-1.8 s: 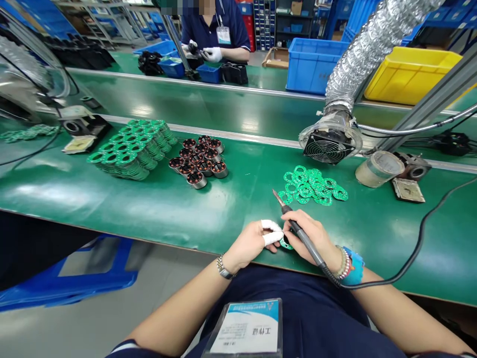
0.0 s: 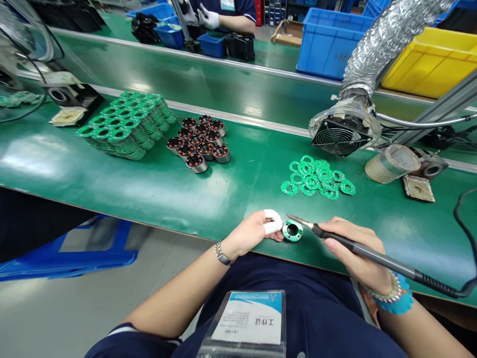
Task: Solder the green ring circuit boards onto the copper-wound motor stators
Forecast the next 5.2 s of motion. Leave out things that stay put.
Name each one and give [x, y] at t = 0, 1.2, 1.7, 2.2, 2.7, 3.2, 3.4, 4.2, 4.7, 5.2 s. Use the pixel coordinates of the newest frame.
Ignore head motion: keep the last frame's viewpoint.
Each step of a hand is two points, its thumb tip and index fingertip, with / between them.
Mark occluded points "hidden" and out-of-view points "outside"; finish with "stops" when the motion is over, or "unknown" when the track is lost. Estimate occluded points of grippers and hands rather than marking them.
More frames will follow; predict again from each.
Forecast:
soldering iron: [347, 244] [316, 240] [316, 241] [319, 242] [354, 246] [352, 247] [352, 247] [318, 239] [316, 244] [316, 235]
left hand: [287, 226]/[282, 228] [291, 230]/[286, 232] [290, 230]/[288, 231] [291, 231]/[286, 235] [290, 231]/[285, 234] [290, 231]/[284, 235] [290, 231]/[284, 235] [279, 235]/[285, 234] [295, 234]/[293, 234] [297, 233]/[291, 233]
right hand: [326, 238]/[316, 230] [295, 242]/[298, 223] [295, 242]/[298, 223] [298, 244]/[302, 227] [329, 240]/[320, 236] [325, 242]/[317, 238] [326, 242]/[317, 239] [300, 242]/[294, 223] [297, 244]/[298, 222] [301, 227]/[295, 216]

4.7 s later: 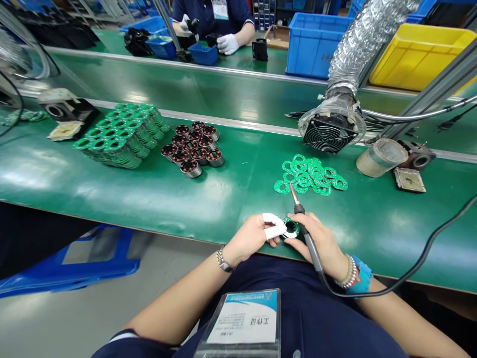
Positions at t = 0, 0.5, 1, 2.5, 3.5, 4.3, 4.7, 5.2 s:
soldering iron: [308, 239] [307, 230] [325, 234] [426, 207] [315, 236] [321, 237] [321, 240] [318, 238]
left hand: [288, 230]/[286, 231] [289, 229]/[285, 230] [283, 228]/[280, 230] [283, 230]/[279, 231] [285, 231]/[279, 230] [291, 242]/[289, 220] [292, 241]/[294, 236] [291, 241]/[291, 236]
right hand: [290, 240]/[289, 218] [292, 224]/[285, 213] [305, 228]/[300, 221] [394, 190]/[395, 178] [296, 242]/[295, 223] [300, 240]/[305, 221] [299, 241]/[306, 220] [300, 239]/[304, 216]

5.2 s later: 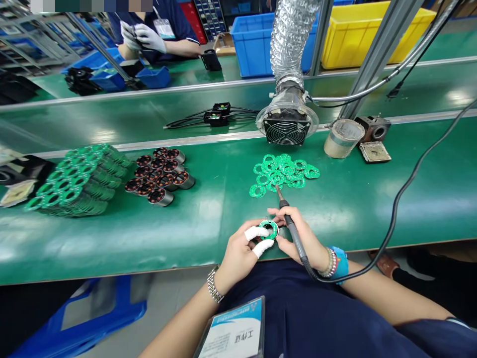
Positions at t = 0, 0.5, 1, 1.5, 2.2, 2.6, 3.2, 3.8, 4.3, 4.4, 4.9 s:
soldering iron: [294, 232] [297, 232] [293, 239] [291, 241] [291, 242] [291, 242] [292, 241] [287, 235] stops
left hand: [270, 242]/[270, 237] [271, 242]/[272, 237] [268, 243]/[263, 220] [250, 244]/[258, 237] [255, 240]/[259, 241] [261, 236]/[259, 241] [267, 231]/[262, 235] [259, 232]/[258, 239] [250, 236]/[255, 235] [255, 233]/[257, 238] [252, 234]/[255, 234]
right hand: [279, 238]/[275, 215] [280, 239]/[276, 220] [274, 240]/[270, 226] [274, 240]/[270, 228] [274, 240]/[269, 230] [275, 239]/[269, 230] [274, 239]/[269, 228] [270, 238]/[264, 222] stops

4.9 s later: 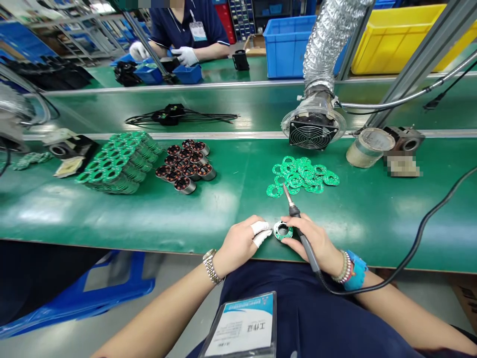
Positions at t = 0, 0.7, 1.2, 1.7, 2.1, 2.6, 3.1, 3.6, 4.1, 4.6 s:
soldering iron: [305, 240] [304, 241] [304, 241] [309, 236] [301, 241] [302, 243] [300, 243] [300, 243] [313, 235] [341, 196]
stator with green ring board: [282, 231] [285, 229] [286, 229] [282, 233] [278, 237] [280, 233] [281, 232] [285, 231] [283, 231] [256, 133]
left hand: [267, 233]/[270, 233] [276, 230]/[273, 235] [281, 225]/[276, 226] [273, 229]/[272, 233] [271, 233]/[269, 243] [270, 231]/[270, 242] [268, 236]/[269, 239] [275, 231]/[271, 236] [277, 232]/[273, 218] [265, 148]/[257, 139]
right hand: [284, 240]/[283, 225] [285, 239]/[283, 226] [286, 239]/[283, 226] [287, 238]/[284, 221] [282, 240]/[276, 228] [283, 241]/[279, 228] [283, 241]/[279, 229] [284, 240]/[279, 228] [290, 235]/[291, 220] [322, 199]/[326, 185]

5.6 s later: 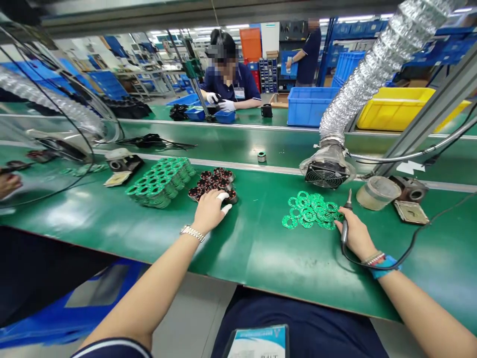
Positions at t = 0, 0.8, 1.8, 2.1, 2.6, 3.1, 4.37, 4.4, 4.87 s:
soldering iron: [346, 221] [364, 275] [330, 267] [345, 277] [357, 278] stops
copper-wound motor stator: [230, 198] [255, 242] [285, 270] stops
green ring circuit board: hidden [346, 264] [307, 264] stops
left hand: [229, 205]/[230, 197] [259, 254]/[259, 245] [288, 282]/[294, 259] [283, 280]/[294, 260] [285, 275]/[297, 258] stops
right hand: [337, 221]/[338, 211] [343, 266]/[341, 254] [309, 263]/[308, 250] [325, 270]/[320, 265] [338, 273]/[331, 269] stops

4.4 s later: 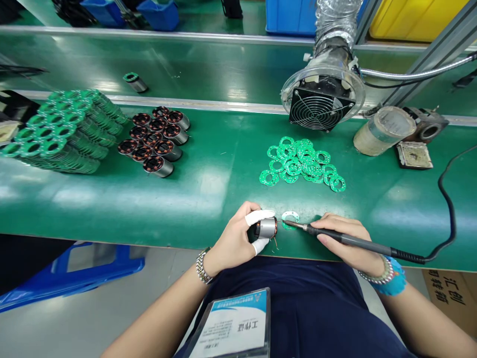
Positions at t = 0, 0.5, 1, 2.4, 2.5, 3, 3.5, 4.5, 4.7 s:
soldering iron: [343, 238] [346, 239] [460, 189] [326, 219] [327, 220] [328, 226] [325, 217] [303, 231] [298, 233]
green ring circuit board: [291, 220] [291, 220] [291, 220] [303, 211] [304, 212] [303, 219] [300, 211] [276, 222] [275, 223]
left hand: [265, 235]/[275, 216] [265, 235]/[275, 216] [265, 235]/[277, 218] [277, 237]/[276, 212] [277, 237]/[276, 213] [277, 237]/[274, 212] [281, 238]/[274, 213] [275, 237]/[266, 220] [273, 236]/[265, 221]
right hand: [319, 235]/[311, 228] [322, 235]/[313, 228] [421, 171]/[424, 155] [300, 214]/[304, 197] [302, 213]/[307, 197] [296, 235]/[301, 205] [292, 225]/[304, 193] [273, 242]/[278, 211] [271, 242]/[274, 216]

